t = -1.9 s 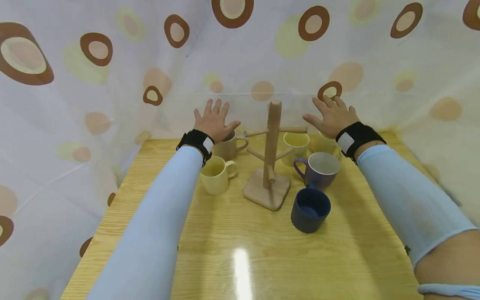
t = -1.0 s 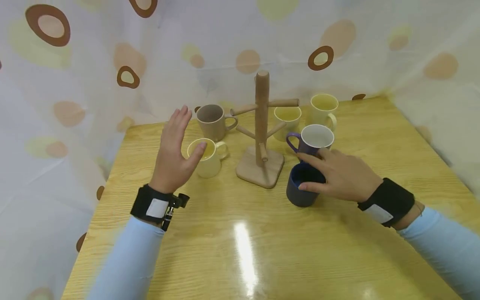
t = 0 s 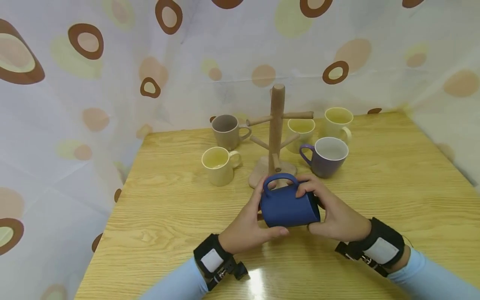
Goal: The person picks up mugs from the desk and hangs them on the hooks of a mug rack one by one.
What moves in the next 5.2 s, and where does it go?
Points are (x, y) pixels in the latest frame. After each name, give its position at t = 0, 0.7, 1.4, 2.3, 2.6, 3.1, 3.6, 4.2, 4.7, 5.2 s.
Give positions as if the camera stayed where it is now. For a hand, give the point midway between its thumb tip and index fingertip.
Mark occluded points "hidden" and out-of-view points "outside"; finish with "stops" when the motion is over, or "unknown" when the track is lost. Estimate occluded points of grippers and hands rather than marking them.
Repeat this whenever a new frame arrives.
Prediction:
dark blue mug: (289, 205) (280, 183) (278, 178) (278, 178) (276, 179) (276, 178) (276, 179) (270, 178) stops
purple mug with white inside: (328, 157) (328, 157) (323, 158) (325, 158) (317, 153) (302, 147) (298, 153) stops
left hand: (280, 194) (277, 173) (276, 172) (276, 174) (275, 173) (276, 174) (275, 173) (269, 170) (263, 170) (228, 151)
right hand: (305, 208) (288, 185) (311, 157) (325, 149) (323, 144) (307, 142) (300, 146) (297, 151) stops

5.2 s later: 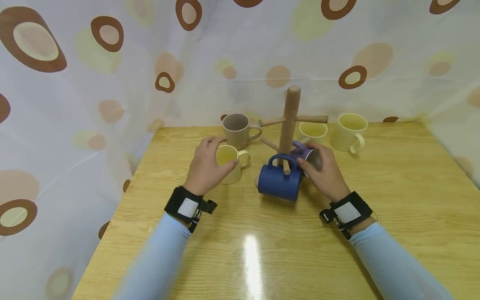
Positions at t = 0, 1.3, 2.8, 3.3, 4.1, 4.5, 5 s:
small cream mug: (229, 163) (233, 162) (264, 157) (262, 157) (257, 154) (252, 155) (244, 158)
tall cream mug: (350, 133) (350, 133) (350, 133) (350, 133) (339, 134) (339, 136) (372, 123)
left hand: (240, 151) (241, 155) (271, 156) (269, 151) (265, 149) (261, 147) (244, 145)
right hand: (306, 153) (306, 155) (309, 156) (329, 135) (334, 128) (337, 129) (372, 121)

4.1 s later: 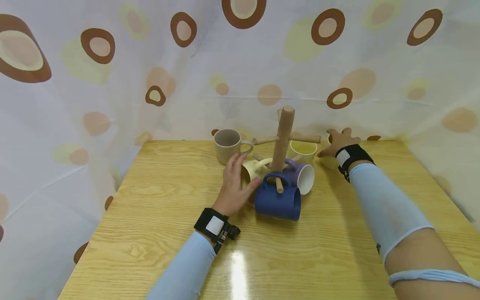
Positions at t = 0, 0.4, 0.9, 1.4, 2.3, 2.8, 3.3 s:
small cream mug: (253, 172) (250, 173) (248, 181) stops
tall cream mug: (329, 150) (330, 152) (363, 142) (320, 204) (312, 200) (370, 122) (297, 119)
left hand: (258, 164) (254, 163) (238, 161) (291, 177) (307, 216) (282, 175) (273, 166)
right hand: (323, 143) (326, 145) (360, 139) (320, 213) (329, 174) (385, 118) (306, 113)

